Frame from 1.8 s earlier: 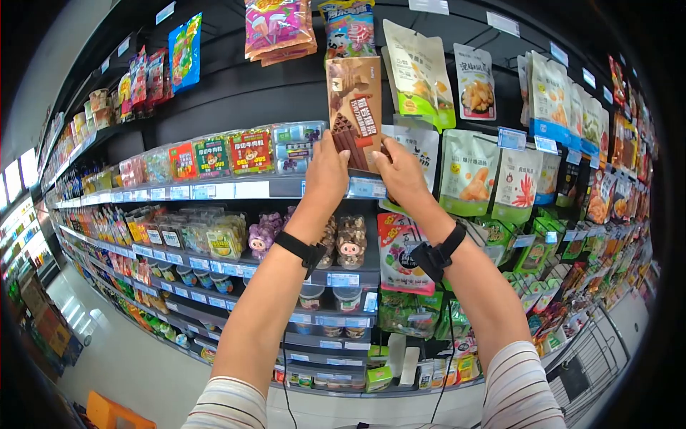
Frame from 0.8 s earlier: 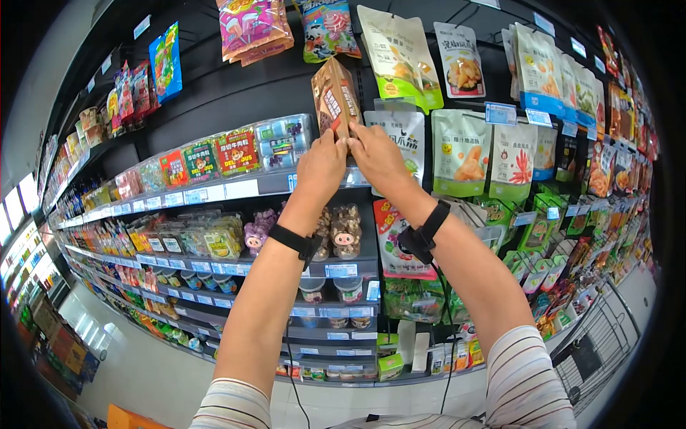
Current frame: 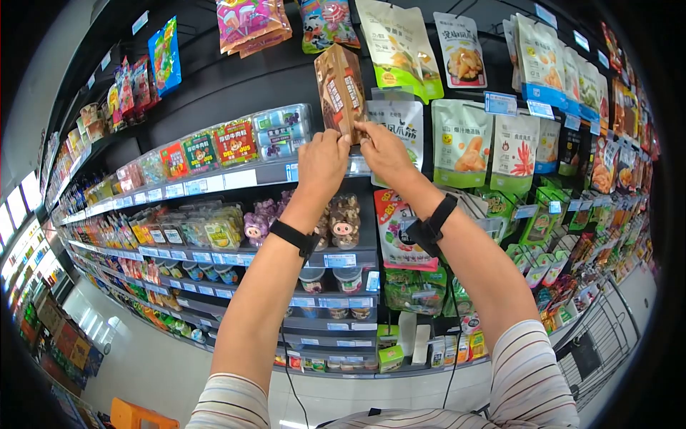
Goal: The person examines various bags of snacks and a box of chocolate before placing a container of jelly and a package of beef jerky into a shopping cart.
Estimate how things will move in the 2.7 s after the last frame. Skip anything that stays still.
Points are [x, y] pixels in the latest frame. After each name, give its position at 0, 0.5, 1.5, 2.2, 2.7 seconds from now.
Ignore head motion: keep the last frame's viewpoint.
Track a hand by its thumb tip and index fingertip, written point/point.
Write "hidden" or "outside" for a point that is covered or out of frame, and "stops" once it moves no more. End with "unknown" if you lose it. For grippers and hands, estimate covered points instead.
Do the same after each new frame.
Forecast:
left hand: [346, 137]/[338, 139] [344, 129]/[335, 134] [334, 156]/[330, 146] [272, 153]/[263, 142] [263, 149]/[255, 148]
right hand: [366, 139]/[360, 126] [362, 123]/[365, 129] [352, 132]/[365, 130] [363, 143]/[369, 136] [488, 299]/[488, 289]

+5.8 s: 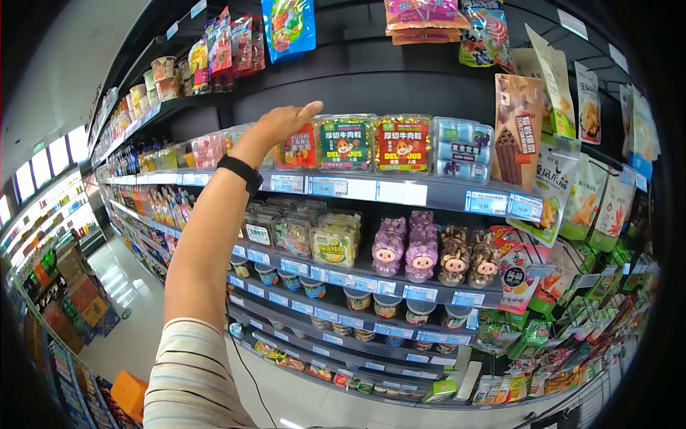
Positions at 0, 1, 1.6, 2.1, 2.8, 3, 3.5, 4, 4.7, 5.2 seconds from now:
clear tub of blue jelly candy: [463, 150] [463, 150] [463, 150] [463, 150] [464, 152] [465, 151] [463, 151] [461, 151] [464, 148] [540, 133]

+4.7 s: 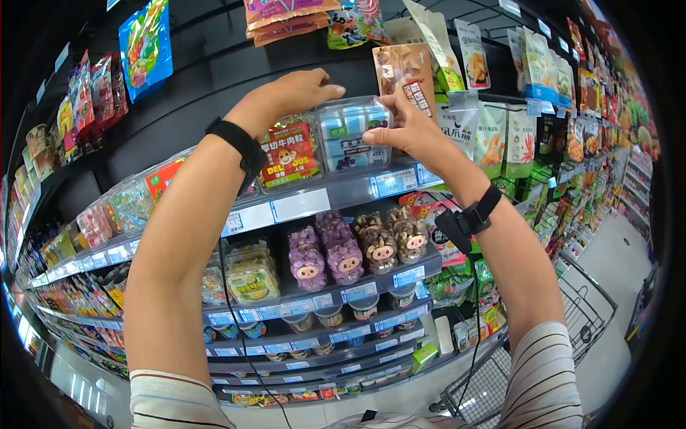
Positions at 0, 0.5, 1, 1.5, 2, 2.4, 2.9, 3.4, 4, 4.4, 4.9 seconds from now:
clear tub of blue jelly candy: [355, 135] [439, 95] [461, 115] [488, 119] [498, 153] [508, 183] [508, 224] [524, 306] [497, 388] [477, 402] [473, 408]
clear tub of blue jelly candy: hidden [344, 134] [348, 127] [333, 61] [365, 100] [374, 126] [375, 135] stops
red-label beef jerky tub: [287, 154] [287, 154] [287, 154] [287, 154] [287, 154] [287, 154] [287, 154] [287, 154] [290, 152] [291, 95] [371, 218]
left hand: [343, 90]/[325, 85] [349, 126]/[326, 106] [358, 111]/[331, 96] [331, 44]/[310, 43] [362, 80]/[343, 62] [380, 111]/[361, 88] [381, 118]/[363, 99] [340, 101]/[315, 74] [302, 146]/[286, 116] [291, 85]/[271, 57] [396, 182]/[349, 113]
right hand: [368, 135]/[379, 103] [456, 102]/[465, 81] [481, 121]/[483, 103] [516, 126]/[504, 113] [532, 162]/[509, 142] [538, 190]/[518, 169] [533, 229]/[521, 211] [538, 308]/[534, 299] [504, 384]/[509, 387] [482, 400]/[489, 402] [476, 405]/[480, 408]

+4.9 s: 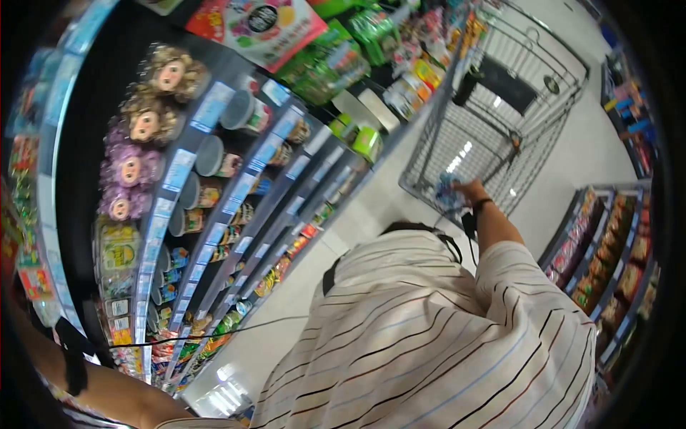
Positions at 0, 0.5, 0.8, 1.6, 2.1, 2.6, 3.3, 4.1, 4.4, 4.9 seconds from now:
clear tub of blue jelly candy: [449, 191] [442, 189] [441, 192] [461, 161] [482, 126] stops
red-label beef jerky tub: [22, 213] [189, 184] [307, 153] [368, 145] [448, 131] [452, 181] [450, 184] [439, 203] stops
green-label beef jerky tub: [17, 251] [17, 251] [17, 251] [17, 251] [17, 251] [17, 251] [17, 251] [17, 259] [18, 257] [19, 283]
right hand: [452, 187]/[459, 187] [444, 184]/[454, 190] [445, 189]/[454, 196] [449, 151]/[445, 156] [471, 134]/[459, 139] [458, 174]/[457, 179] [463, 166]/[464, 169] [425, 148]/[422, 148] [404, 143]/[402, 143] [358, 141]/[352, 118]

